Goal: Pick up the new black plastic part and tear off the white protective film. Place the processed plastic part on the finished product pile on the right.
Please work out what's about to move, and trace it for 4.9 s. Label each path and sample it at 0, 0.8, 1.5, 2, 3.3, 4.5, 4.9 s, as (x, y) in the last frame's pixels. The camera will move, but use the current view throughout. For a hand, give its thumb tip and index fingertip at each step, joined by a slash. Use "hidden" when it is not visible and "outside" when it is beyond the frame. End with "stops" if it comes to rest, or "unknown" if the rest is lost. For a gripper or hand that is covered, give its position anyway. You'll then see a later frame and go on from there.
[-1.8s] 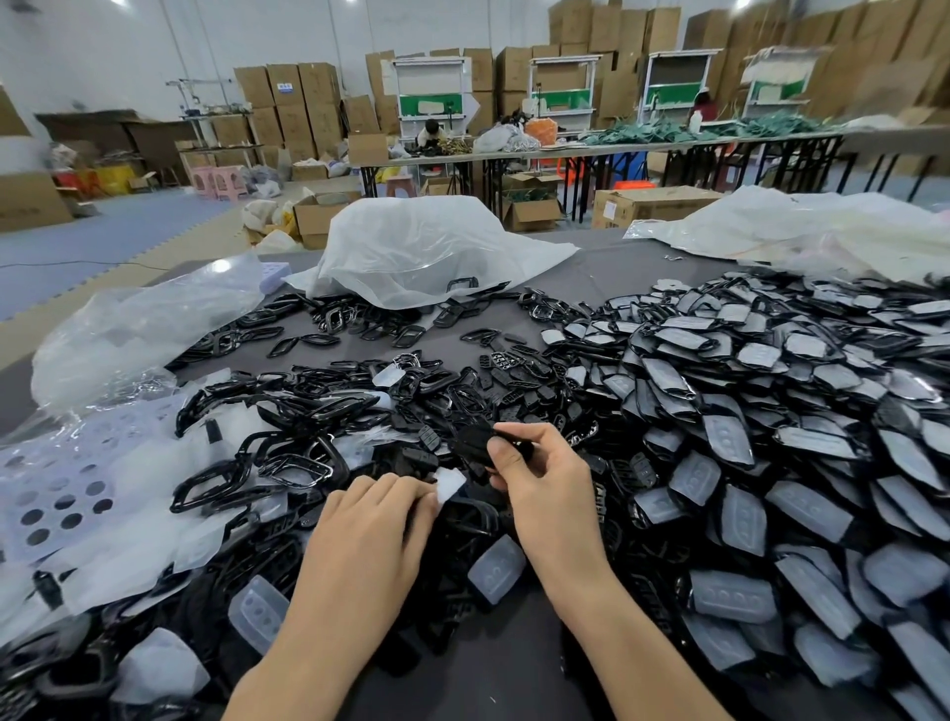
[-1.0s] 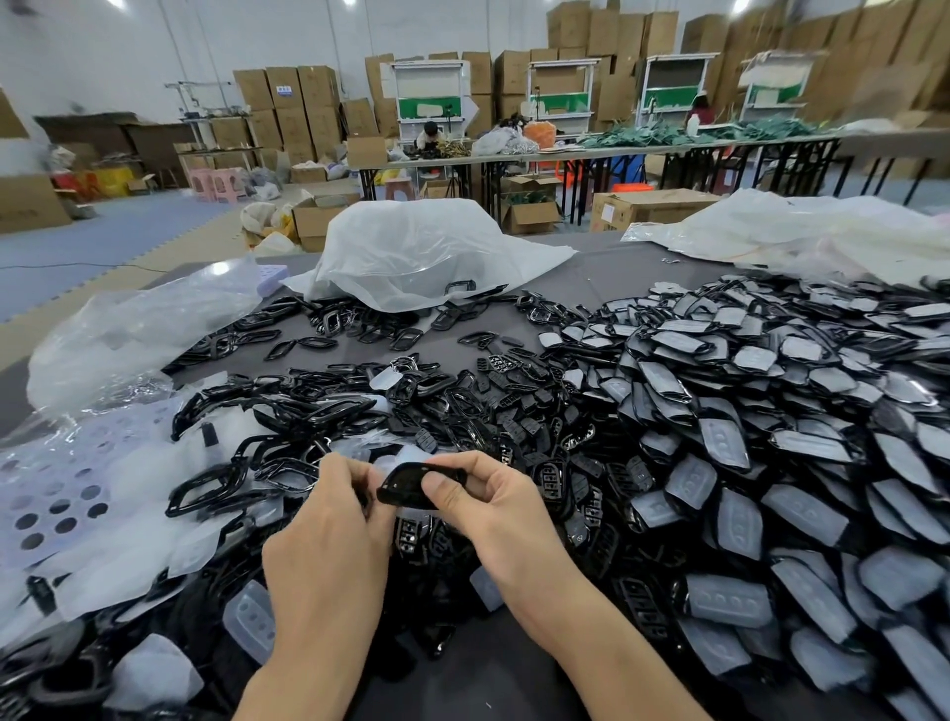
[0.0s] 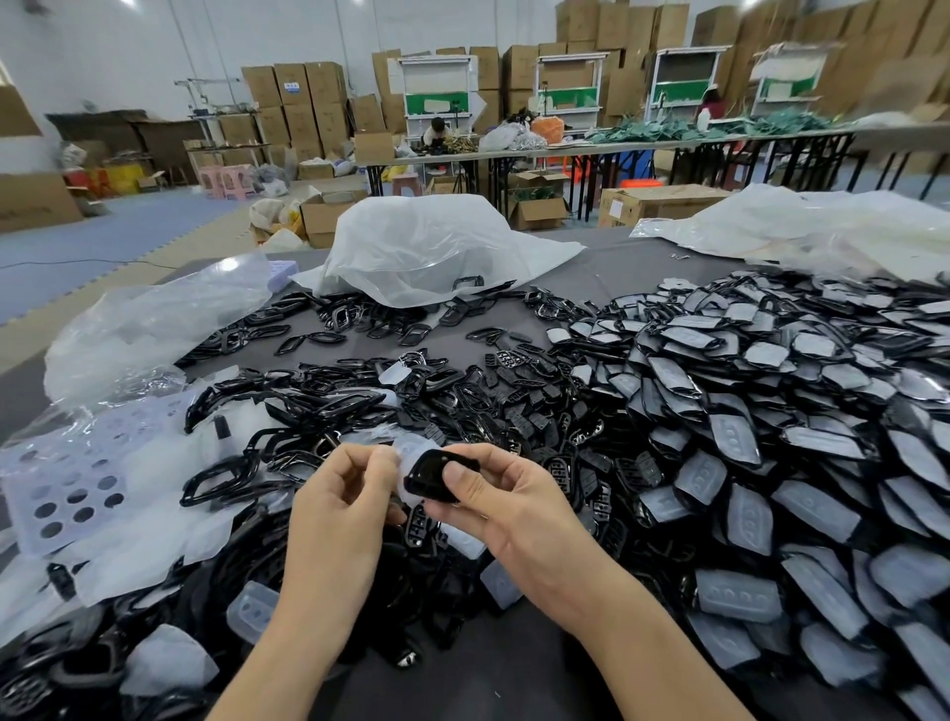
black plastic key fob shell: (439, 474) (469, 458) (428, 467) (444, 467) (494, 472) hidden hidden
translucent white film piece: (411, 458) (434, 465) (428, 465) (440, 467) (492, 474) hidden hidden
left hand: (386, 454)/(401, 469) (422, 465)/(433, 459) (405, 458)/(399, 452) (420, 471)/(433, 470) (487, 546)/(532, 533) (506, 592)/(495, 538) (423, 510)/(415, 497)
right hand: (445, 468)/(430, 457) (471, 457)/(462, 440) (450, 449)/(431, 441) (451, 458)/(442, 445) (485, 449)/(499, 461) (620, 369)/(642, 330) (476, 479)/(471, 456)

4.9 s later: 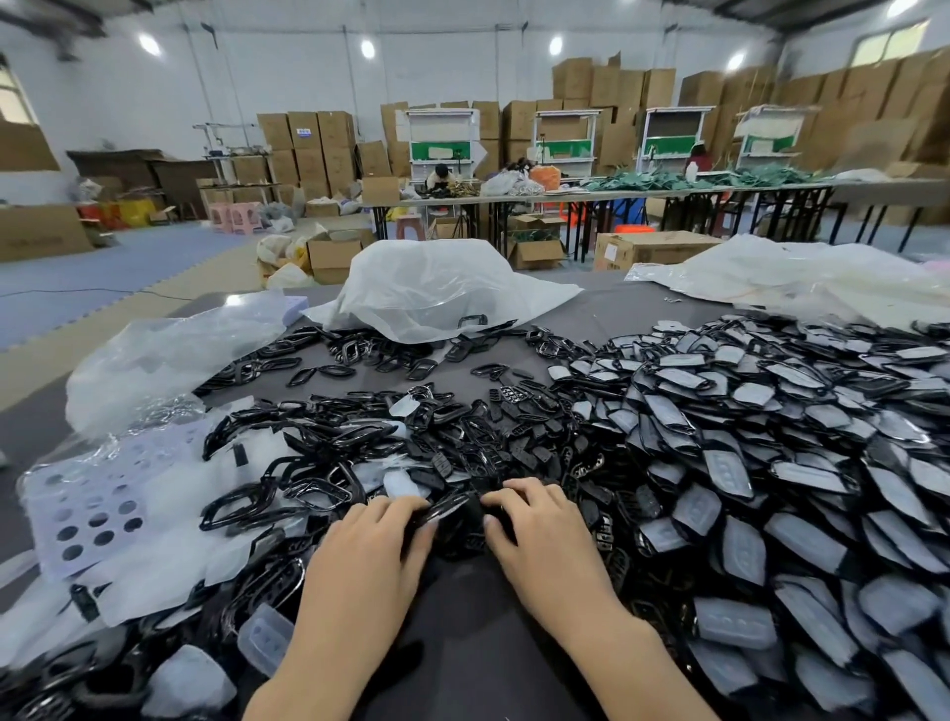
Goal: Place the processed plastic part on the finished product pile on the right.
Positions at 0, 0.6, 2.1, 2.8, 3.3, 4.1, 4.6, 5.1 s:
black plastic key fob shell: hidden (467, 495) (529, 458) (505, 465) (478, 480) (455, 486) (448, 503) (450, 511)
small black button insert: hidden hidden hidden (448, 475) (448, 489) (451, 485) (448, 503) (450, 511)
left hand: (434, 538)/(426, 525) (462, 533)/(450, 572) (501, 577)/(483, 555) (445, 491)/(466, 491) (444, 488)/(454, 469) (442, 488)/(446, 480) (451, 502)/(457, 473) (450, 512)/(456, 482)
right hand: (483, 509)/(479, 487) (454, 500)/(447, 476) (549, 452)/(537, 438) (530, 460)/(514, 446) (502, 476)/(486, 463) (474, 477)/(452, 465) (471, 477)/(444, 472) (470, 492)/(444, 489)

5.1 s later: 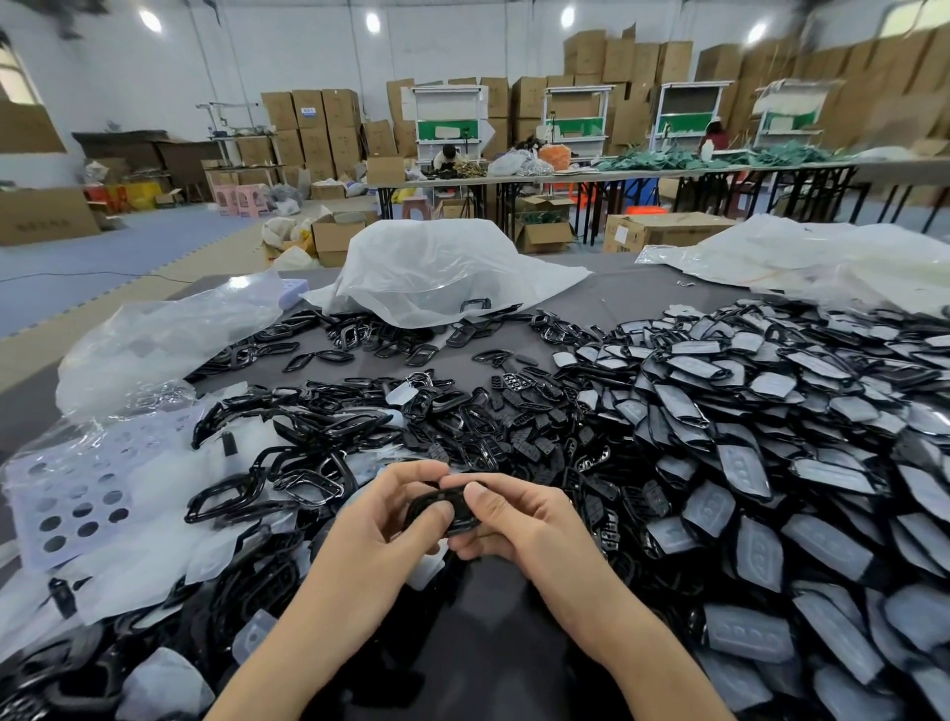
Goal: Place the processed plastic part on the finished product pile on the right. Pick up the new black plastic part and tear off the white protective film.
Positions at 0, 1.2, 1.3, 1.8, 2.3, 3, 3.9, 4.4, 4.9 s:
black plastic key fob shell: (444, 508) (529, 453) (528, 453) (526, 454) (503, 460) (507, 456) (440, 490) (460, 491) (473, 505)
small black button insert: (444, 508) (529, 453) (528, 453) (526, 454) (503, 460) (507, 456) hidden hidden hidden
translucent white film piece: hidden hidden hidden (366, 498) (395, 478) (460, 488) (441, 490) (454, 491) (469, 505)
left hand: (445, 509)/(452, 478) (393, 512)/(426, 475) (393, 494)/(420, 470) (373, 523)/(364, 491) (394, 479)/(395, 471) (450, 502)/(473, 492) (422, 490)/(411, 479) (431, 496)/(449, 492) (449, 509)/(470, 495)
right hand: (466, 489)/(438, 485) (535, 451)/(529, 437) (533, 451)/(527, 435) (533, 451)/(529, 437) (507, 461)/(504, 445) (509, 459)/(508, 442) (468, 469)/(439, 464) (468, 478)/(454, 470) (458, 494)/(456, 487)

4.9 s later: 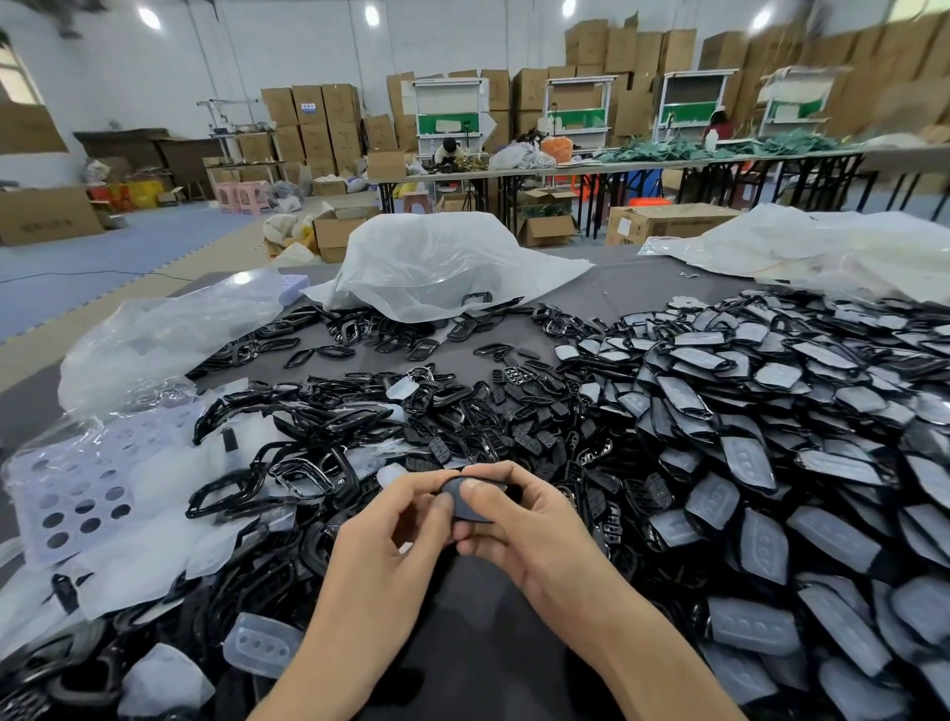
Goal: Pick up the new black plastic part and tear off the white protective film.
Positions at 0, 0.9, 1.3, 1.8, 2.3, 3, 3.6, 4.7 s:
black plastic key fob shell: (473, 498) (513, 482) (494, 493) (494, 497) (440, 504) hidden hidden hidden
translucent white film piece: (469, 498) (512, 483) (494, 493) (493, 497) (437, 504) hidden hidden hidden
left hand: (449, 503)/(470, 488) (513, 577)/(550, 516) (434, 495)/(451, 465) (403, 488)/(424, 471) (408, 485)/(420, 492) (451, 544)/(435, 514) (434, 498)/(443, 482) (411, 477)/(425, 465)
right hand: (458, 488)/(456, 481) (503, 461)/(527, 477) (483, 468)/(509, 488) (483, 475)/(505, 487) (444, 507)/(428, 475) (615, 418)/(618, 371) (471, 499)/(470, 454) (504, 481)/(487, 456)

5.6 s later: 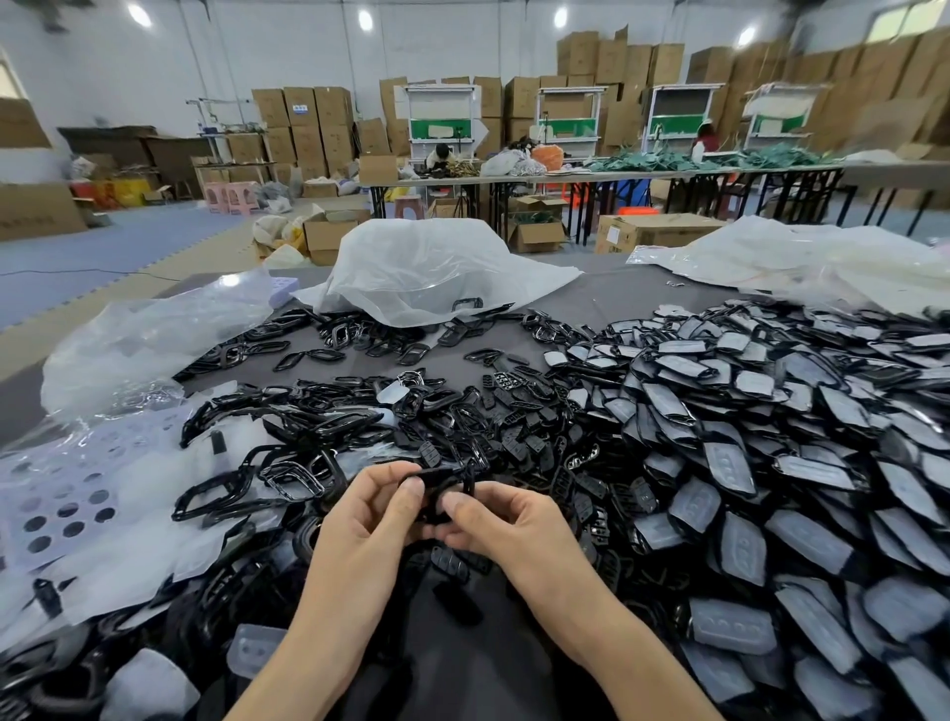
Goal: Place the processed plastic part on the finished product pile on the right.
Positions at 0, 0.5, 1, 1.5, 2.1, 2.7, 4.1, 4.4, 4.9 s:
black plastic key fob shell: (457, 479) (490, 475) (458, 479) (442, 491) (494, 474) (476, 467) (462, 481) (463, 475) (492, 455)
small black button insert: (432, 479) (429, 483) (445, 482) (439, 491) (494, 474) (476, 467) (462, 481) (463, 475) (492, 455)
translucent white film piece: hidden hidden hidden hidden (391, 490) (430, 484) (424, 516) (425, 513) (404, 492)
left hand: (415, 484)/(427, 476) (414, 481)/(425, 471) (424, 486)/(428, 480) (423, 494)/(426, 469) (381, 465)/(386, 447) (429, 480)/(425, 481) (420, 472)/(434, 485) (417, 471)/(421, 499) (388, 466)/(400, 494)
right hand: (446, 494)/(434, 501) (489, 479)/(485, 447) (466, 484)/(442, 471) (457, 492)/(433, 470) (495, 471)/(499, 464) (475, 469)/(476, 460) (462, 471)/(460, 461) (466, 468)/(462, 458) (495, 461)/(495, 446)

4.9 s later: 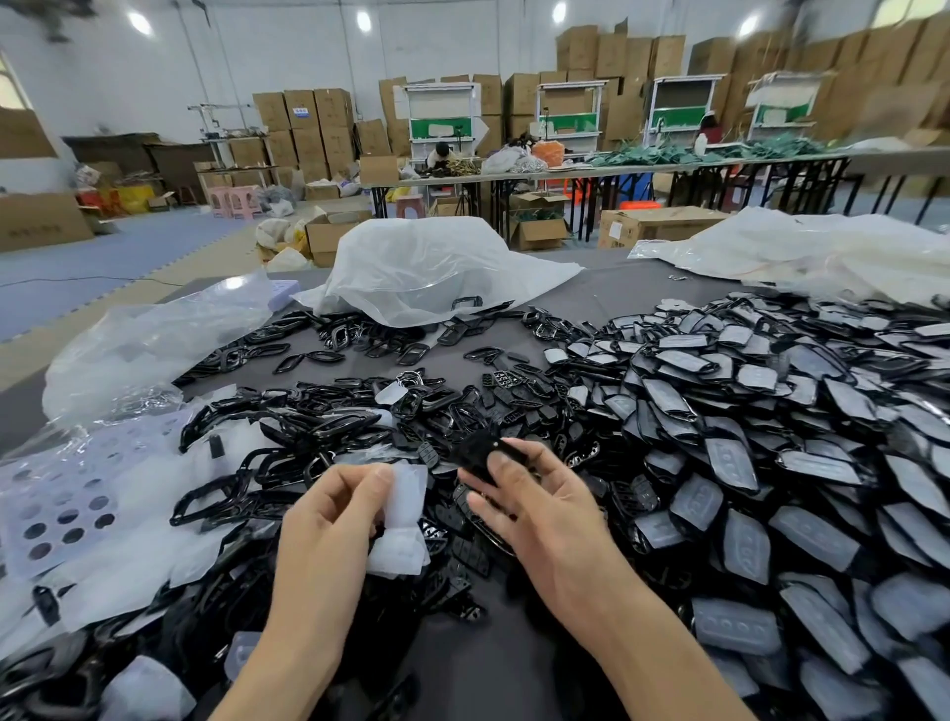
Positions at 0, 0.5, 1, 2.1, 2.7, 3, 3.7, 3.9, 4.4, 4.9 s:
black plastic key fob shell: (488, 455) (474, 462) (494, 454) (494, 467) (446, 493) (454, 491) (462, 488) (465, 490) (462, 501) (474, 504)
translucent white film piece: (401, 494) (439, 503) (380, 478) (458, 503) (440, 493) (450, 491) (456, 489) (456, 490) (456, 501) (468, 502)
left hand: (384, 468)/(397, 496) (428, 478)/(454, 498) (362, 461)/(381, 483) (444, 491)/(453, 478) (426, 484)/(417, 481) (442, 496)/(438, 482) (428, 492)/(444, 490) (417, 488)/(453, 484) (454, 504)/(453, 493) (440, 501)/(477, 478)
right hand: (491, 461)/(491, 446) (479, 461)/(474, 445) (496, 459)/(493, 439) (487, 472)/(497, 462) (454, 484)/(449, 480) (456, 487)/(460, 477) (471, 477)/(461, 473) (472, 477)/(468, 472) (454, 499)/(467, 489) (449, 501)/(450, 486)

